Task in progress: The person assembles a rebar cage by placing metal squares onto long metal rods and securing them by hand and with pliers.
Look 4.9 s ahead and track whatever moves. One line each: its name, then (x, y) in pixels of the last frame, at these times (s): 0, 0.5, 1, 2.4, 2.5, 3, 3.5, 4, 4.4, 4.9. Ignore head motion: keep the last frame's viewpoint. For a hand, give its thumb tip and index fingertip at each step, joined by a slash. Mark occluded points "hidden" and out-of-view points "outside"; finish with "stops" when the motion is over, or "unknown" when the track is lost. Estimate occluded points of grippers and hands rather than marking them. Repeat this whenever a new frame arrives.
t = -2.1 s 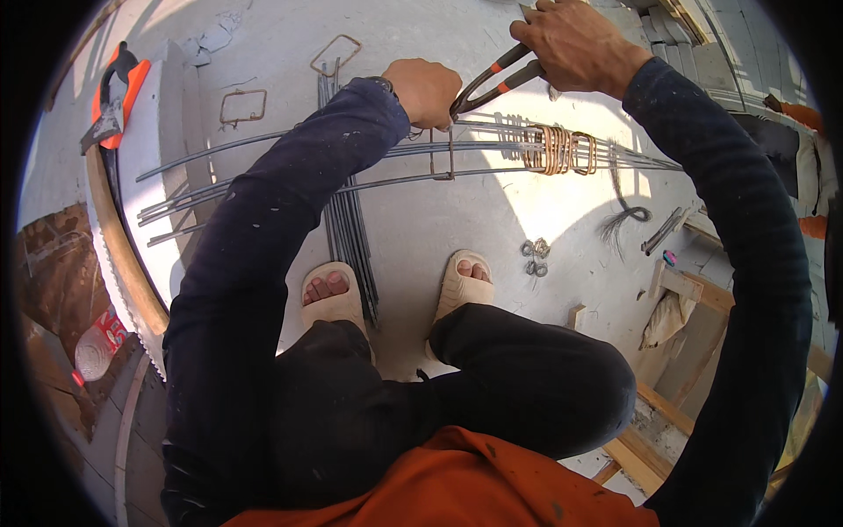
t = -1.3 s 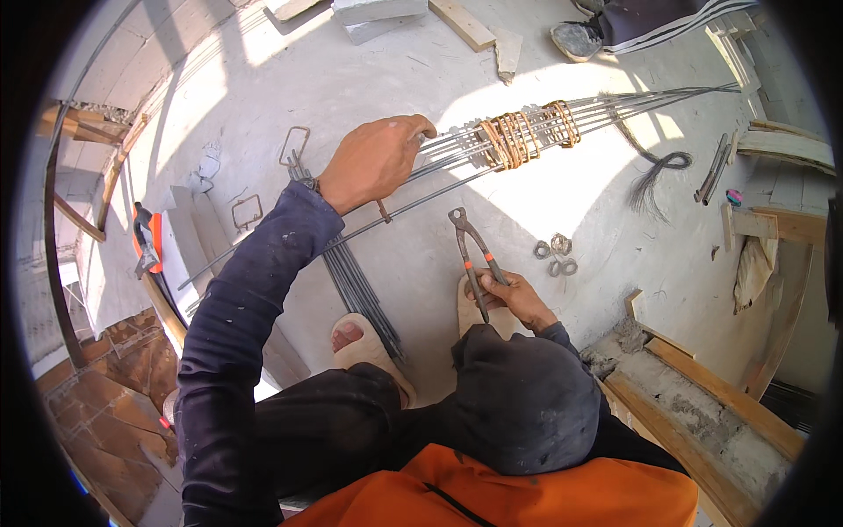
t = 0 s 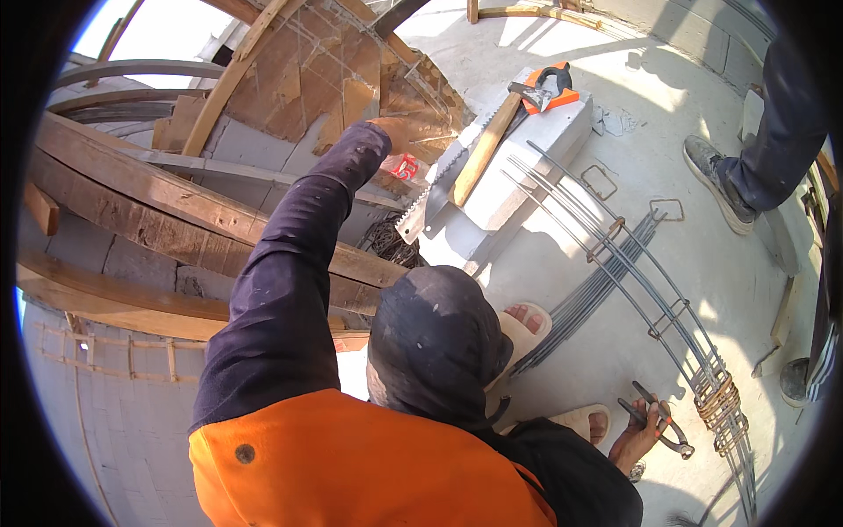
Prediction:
pliers with orange-banded handles: (657, 424) (656, 424) (672, 424) (689, 398) (690, 399) (689, 402) (688, 405) (690, 398) stops
rebar cage of long metal rods: (668, 319) (668, 319) (669, 321) (680, 338) stops
rusty square metal stirrup: hidden hidden hidden (711, 393) (712, 392) (716, 407) (708, 395) (699, 383) stops
bunch of rusty square stirrups: (721, 408) (721, 408) (721, 408) (721, 408) (721, 408) (725, 426) (730, 434) stops
left hand: (403, 144)/(396, 137) (611, 298)/(617, 299) (657, 316)/(663, 310) (703, 393)/(707, 395) (702, 395)/(705, 394) (711, 404)/(714, 404) (717, 423)/(719, 429) (695, 399)/(711, 364) (696, 394)/(719, 361) (692, 393)/(719, 364)
right hand: (657, 407)/(662, 401) (663, 419)/(662, 412) (681, 422)/(678, 408) (672, 366)/(661, 355) (671, 366)/(662, 358) (667, 366)/(661, 361) (661, 367)/(656, 362) (668, 371)/(662, 363) stops

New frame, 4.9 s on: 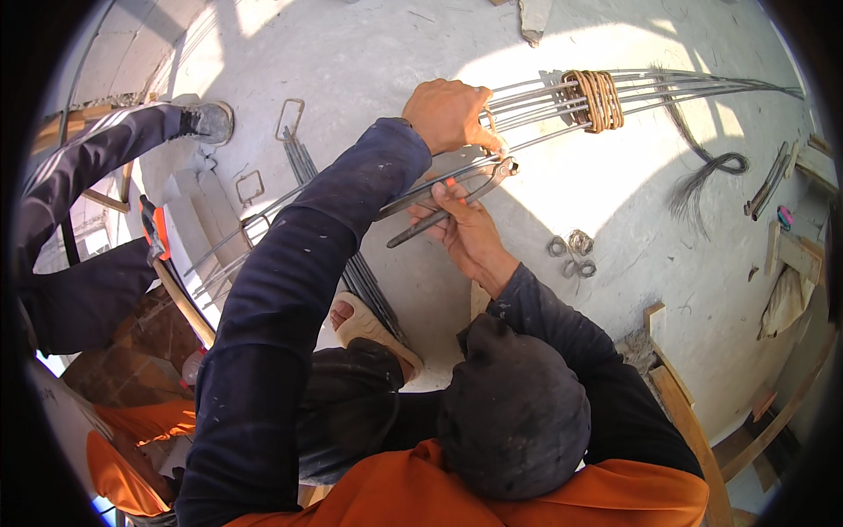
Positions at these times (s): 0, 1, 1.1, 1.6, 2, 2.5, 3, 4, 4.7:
pliers with orange-banded handles: (452, 195) (510, 248) stops
thin coiled tie wire: hidden hidden hidden hidden hidden hidden (544, 241) (499, 186) (493, 168)
left hand: (497, 151)/(482, 96) (482, 132)/(479, 125) (491, 140)/(484, 123) (522, 133)/(497, 100) (525, 139)/(524, 122) (550, 150)/(531, 115) (529, 259)/(539, 244) (481, 174)/(474, 148) (498, 160)/(486, 155)
right hand: (439, 187)/(432, 191) (552, 174)/(555, 165) (555, 152)/(547, 134) (549, 126)/(542, 107) (563, 103)/(572, 80) (562, 111)/(565, 94) (563, 146)/(543, 143) (502, 196)/(493, 197) (499, 174)/(485, 177)

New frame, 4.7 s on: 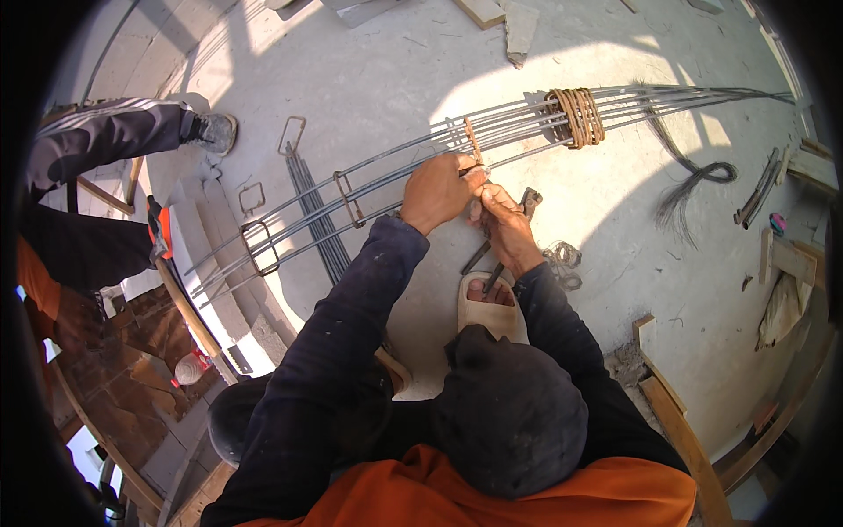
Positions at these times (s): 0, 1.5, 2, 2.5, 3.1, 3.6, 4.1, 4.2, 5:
pliers with orange-banded handles: (501, 241) (501, 241) (501, 241) (501, 241) (501, 241) (499, 238) (510, 234) (513, 241) (556, 215)
rusty square metal stirrup: (473, 145) (481, 145) (483, 141) (487, 140) (491, 142) (490, 143) (486, 145) (487, 147) hidden
thin coiled tie wire: (479, 184) (491, 172) (487, 169) (500, 176) (496, 163) (514, 184) (509, 191) stops
left hand: (483, 176)/(473, 173) (485, 179)/(481, 172) (487, 175)/(483, 168) (488, 168)/(485, 166) (491, 173)/(486, 173) (489, 172)/(486, 169) (484, 174)/(486, 143) (489, 173)/(492, 123) (503, 171)/(489, 111)
right hand: (486, 190)/(472, 193) (511, 186)/(501, 161) (523, 187)/(492, 164) (516, 193)/(512, 178) (496, 147)/(511, 148) (533, 186)/(517, 216) (515, 226)/(525, 228) (523, 223)/(526, 225) (560, 216)/(563, 201)

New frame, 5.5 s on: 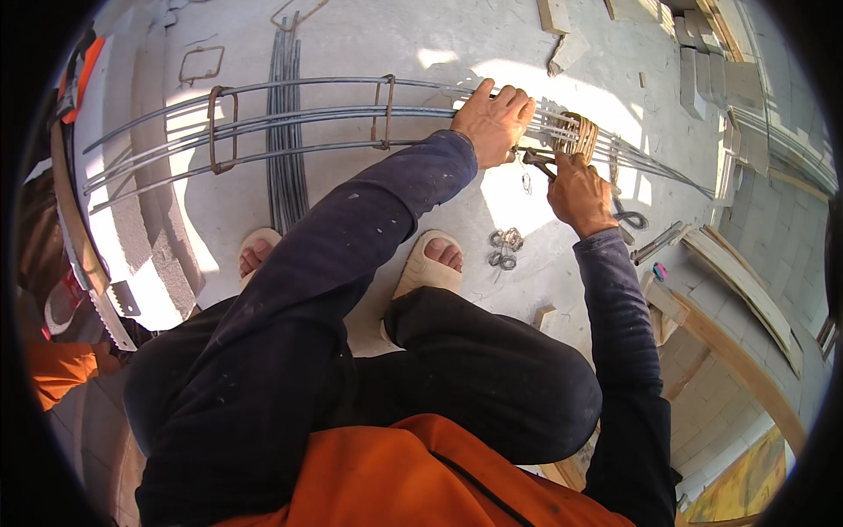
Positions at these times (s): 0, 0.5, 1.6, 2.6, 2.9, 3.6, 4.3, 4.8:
pliers with orange-banded handles: (553, 169) (552, 166) (556, 184) (542, 187) (545, 214) (550, 196) (558, 229) (556, 215)
thin coiled tie wire: (526, 178) (526, 178) (500, 184) hidden hidden (539, 160) stops
left hand: (509, 152)/(529, 100) (511, 153)/(529, 100) (511, 132)/(524, 107) (507, 144)/(520, 114) (498, 147)/(526, 113) (494, 149)/(520, 110) (504, 190)/(549, 168) (522, 197)/(541, 180)
right hand: (559, 179)/(561, 163) (552, 180)/(560, 165) (524, 190)/(552, 203) (542, 209)/(555, 197) (544, 193)/(523, 218) (540, 242)/(571, 202) (561, 211)/(539, 215) (545, 234)/(568, 200)

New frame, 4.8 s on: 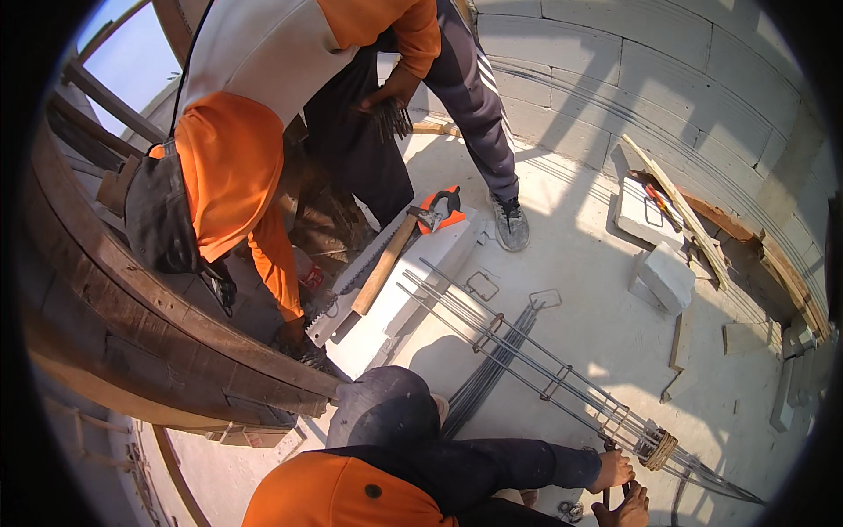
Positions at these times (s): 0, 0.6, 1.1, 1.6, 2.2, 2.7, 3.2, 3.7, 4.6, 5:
pliers with orange-banded handles: (615, 480) (598, 476) (605, 475) (598, 481) (590, 502) stops
thin coiled tie wire: (623, 450) (623, 450) (604, 453) (586, 454) (574, 458) (598, 460) (594, 453) (612, 439) (619, 402) (623, 405)
left hand: (600, 484)/(619, 475) (600, 492)/(609, 490) (586, 471)/(595, 458) (598, 460)/(598, 454) (579, 460)/(577, 467) (597, 443)/(595, 452) (600, 434)/(596, 443) (612, 406)/(619, 401) (615, 400)/(619, 396) (620, 403)/(619, 402)
right hand: (601, 501)/(629, 484) (615, 496)/(595, 501) (599, 512)/(613, 504) (589, 502)/(592, 511) (580, 509)/(589, 509) (600, 470)/(602, 463) (605, 464)/(607, 460) (605, 465)/(608, 459) (623, 437)/(622, 430) (614, 436)/(617, 430)

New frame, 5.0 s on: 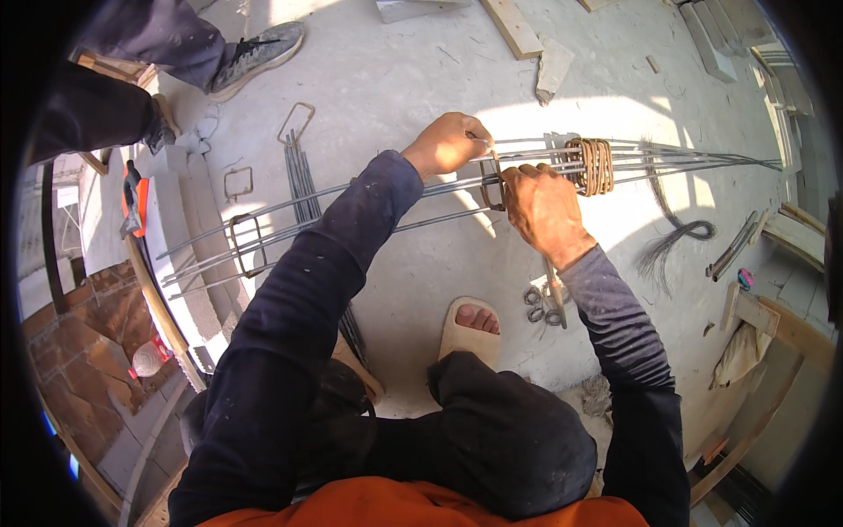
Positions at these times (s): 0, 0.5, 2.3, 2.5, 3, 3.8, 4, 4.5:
pliers with orange-banded handles: (553, 281) (553, 281) (553, 281) (553, 281) (553, 281) (555, 272) (560, 272) (620, 198)
thin coiled tie wire: (491, 149) (495, 140) (508, 136) (492, 129) (480, 120) (517, 134) (519, 152) (526, 145)
left hand: (485, 149)/(485, 147) (488, 144)/(488, 141) (500, 145)/(500, 136) (503, 147)/(495, 133) (482, 138)/(478, 128) (489, 150)/(485, 148) (487, 152)/(491, 145) (479, 160)/(491, 147)
right hand: (512, 194)/(510, 184) (512, 143)/(510, 133) (506, 132)/(521, 143) (495, 112)/(509, 127) (502, 146)/(501, 150) (550, 293)/(574, 275) (560, 290)/(573, 282) (611, 223)/(616, 200)

